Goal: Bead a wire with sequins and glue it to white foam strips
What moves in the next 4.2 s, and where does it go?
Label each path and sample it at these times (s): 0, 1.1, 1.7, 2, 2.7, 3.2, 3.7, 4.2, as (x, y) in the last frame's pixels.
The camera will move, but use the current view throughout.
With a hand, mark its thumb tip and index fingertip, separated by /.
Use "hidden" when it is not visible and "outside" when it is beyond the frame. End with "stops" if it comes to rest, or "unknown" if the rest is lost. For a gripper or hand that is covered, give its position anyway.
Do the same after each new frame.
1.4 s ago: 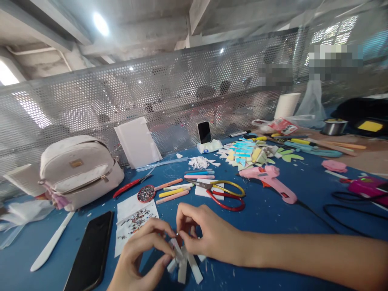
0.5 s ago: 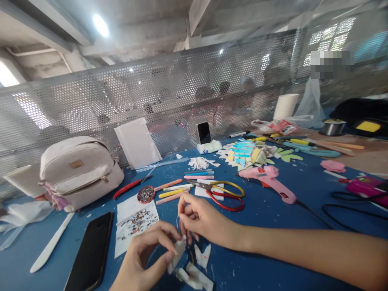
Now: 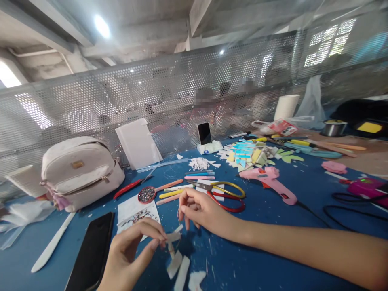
white foam strips strung on thin wire: (179, 263) (188, 236) (182, 228) (183, 228) (185, 227) (174, 227) (193, 237) (183, 231)
left hand: (159, 235)/(163, 244) (156, 196)/(158, 207) (167, 200)/(169, 207) (172, 204)/(173, 212) (178, 210)/(181, 218) (172, 206)/(177, 213) (170, 202)/(173, 209) (169, 201)/(171, 206)
right hand: (181, 209)/(183, 208) (174, 196)/(185, 195) (171, 199)/(169, 196) (173, 201)/(171, 203) (173, 191)/(175, 187) (176, 182)/(175, 181) (174, 187)/(174, 188) (172, 200)/(173, 199)

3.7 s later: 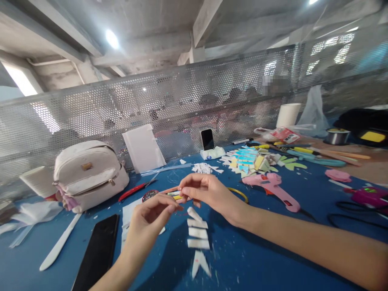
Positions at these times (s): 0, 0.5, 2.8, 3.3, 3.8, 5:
white foam strips strung on thin wire: (198, 237) (188, 231) (188, 229) (190, 233) stops
right hand: (180, 190)/(179, 191) (178, 202)/(179, 201) (182, 194)/(183, 198) (182, 198)/(183, 204) (181, 199)/(184, 208) (177, 202)/(178, 204)

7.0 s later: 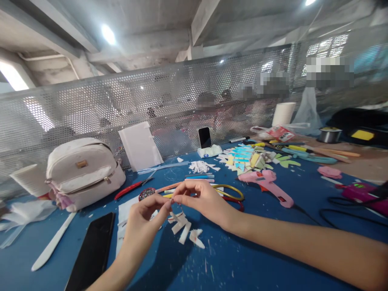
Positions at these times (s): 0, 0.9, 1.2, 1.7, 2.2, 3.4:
left hand: (173, 200)/(173, 210) (175, 206)/(175, 208) (176, 202)/(175, 211) (174, 199)/(176, 209) (176, 202)/(175, 210) (184, 242)/(189, 250)
right hand: (172, 197)/(172, 200) (175, 200)/(176, 203) (177, 201)/(177, 203) (178, 201)/(177, 203) (178, 201)/(177, 203) (199, 241)/(194, 240)

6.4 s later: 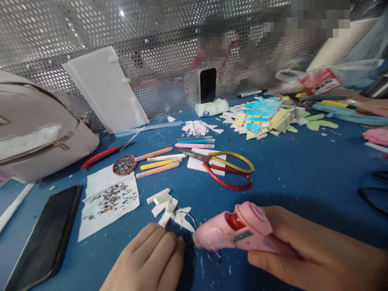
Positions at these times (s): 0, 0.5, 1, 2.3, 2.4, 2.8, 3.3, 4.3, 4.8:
pink hot glue gun: (242, 232) (243, 231) (246, 233) (244, 237) (243, 236) (245, 234) (247, 244) (251, 249) (274, 256)
left hand: (177, 252)/(184, 254) (182, 262)/(183, 252) (188, 268)/(188, 249) (178, 257)/(183, 254) (177, 256)/(185, 253) (178, 258)/(183, 255) (183, 257)/(185, 256) (181, 258)/(183, 257) (184, 259)/(181, 262)
right hand: (246, 256)/(216, 216) (247, 261)/(213, 220) (247, 264)/(215, 221) (238, 255)/(216, 229) (238, 253)/(218, 228) (244, 252)/(222, 223) (245, 258)/(221, 229) (249, 265)/(227, 245) (274, 285)/(242, 254)

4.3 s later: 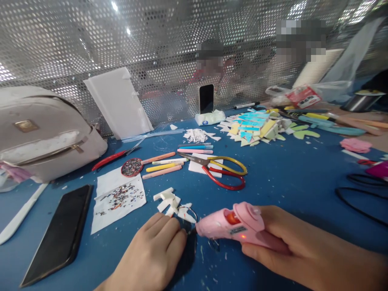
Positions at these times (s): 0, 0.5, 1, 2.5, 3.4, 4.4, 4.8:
pink hot glue gun: (239, 226) (255, 230) (308, 141) (283, 157) stops
left hand: (185, 240)/(185, 244) (187, 240)/(184, 248) (185, 240)/(181, 253) (182, 235)/(187, 243) (178, 232)/(188, 239) stops
right hand: (238, 240)/(222, 229) (254, 249)/(233, 235) (289, 145)/(318, 168) (200, 232)/(191, 223) (193, 227)/(192, 226) (192, 233)/(192, 227) (192, 233)/(193, 228)

